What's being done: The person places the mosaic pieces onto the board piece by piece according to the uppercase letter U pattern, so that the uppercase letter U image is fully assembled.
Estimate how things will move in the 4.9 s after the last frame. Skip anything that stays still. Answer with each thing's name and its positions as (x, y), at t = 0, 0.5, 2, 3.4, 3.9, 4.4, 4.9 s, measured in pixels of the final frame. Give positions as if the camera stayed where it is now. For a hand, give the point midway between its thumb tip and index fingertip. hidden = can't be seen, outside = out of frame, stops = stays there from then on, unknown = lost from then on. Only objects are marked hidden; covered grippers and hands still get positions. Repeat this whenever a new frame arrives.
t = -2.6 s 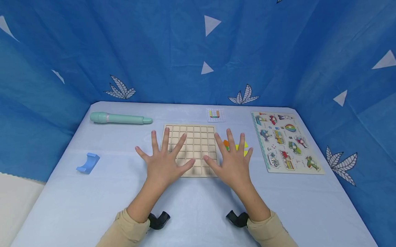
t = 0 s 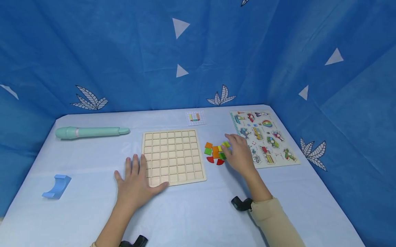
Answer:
yellow square tile: (226, 145) (226, 145) (222, 141) (189, 135) (167, 138) (157, 140) (156, 140)
right hand: (223, 141) (227, 145) (223, 141) (189, 134) (166, 137) (156, 139) (154, 140)

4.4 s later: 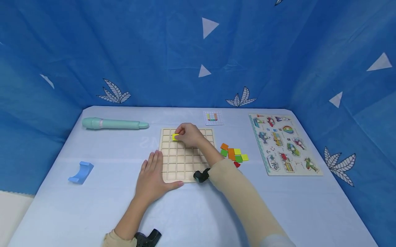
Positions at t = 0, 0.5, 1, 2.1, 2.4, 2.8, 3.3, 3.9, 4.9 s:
right hand: (174, 136) (172, 137) (172, 138) (190, 136) (206, 138) (223, 140) (237, 143) (238, 146) (236, 151)

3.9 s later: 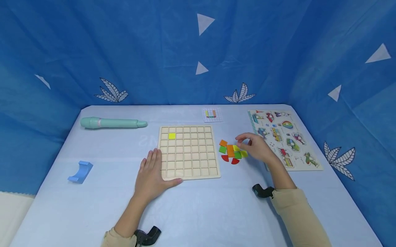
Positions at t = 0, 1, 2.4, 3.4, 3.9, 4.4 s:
yellow square tile: (236, 148) (236, 148) (204, 138) (172, 141) stops
right hand: (237, 143) (235, 148) (202, 138) (171, 141) stops

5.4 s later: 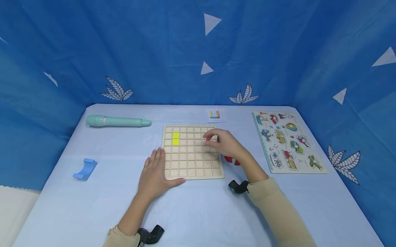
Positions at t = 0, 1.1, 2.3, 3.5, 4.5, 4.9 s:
yellow square tile: (248, 155) (248, 155) (248, 155) (246, 150) (201, 146) (184, 147)
right hand: (204, 141) (246, 149) (248, 155) (246, 152) (201, 145) (183, 147)

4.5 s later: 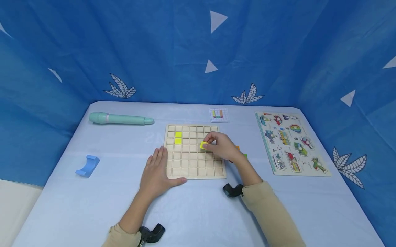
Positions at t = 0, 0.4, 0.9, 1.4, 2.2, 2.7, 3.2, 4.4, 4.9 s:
yellow square tile: (204, 145) (186, 147) (179, 147) stops
right hand: (203, 145) (186, 146) (177, 147) (175, 147) (180, 150) (205, 150) (227, 153) (230, 160) (230, 161)

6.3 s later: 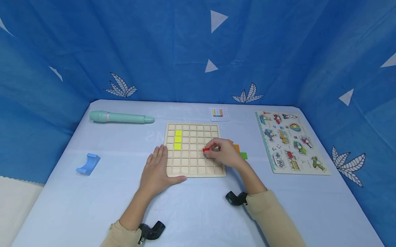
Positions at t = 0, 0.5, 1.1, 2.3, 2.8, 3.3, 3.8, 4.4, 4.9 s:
red quarter-circle tile: (207, 150) (188, 150) (178, 152) stops
right hand: (204, 152) (186, 153) (175, 155) (174, 155) (178, 154) (204, 149) (225, 149) (242, 151) (244, 153)

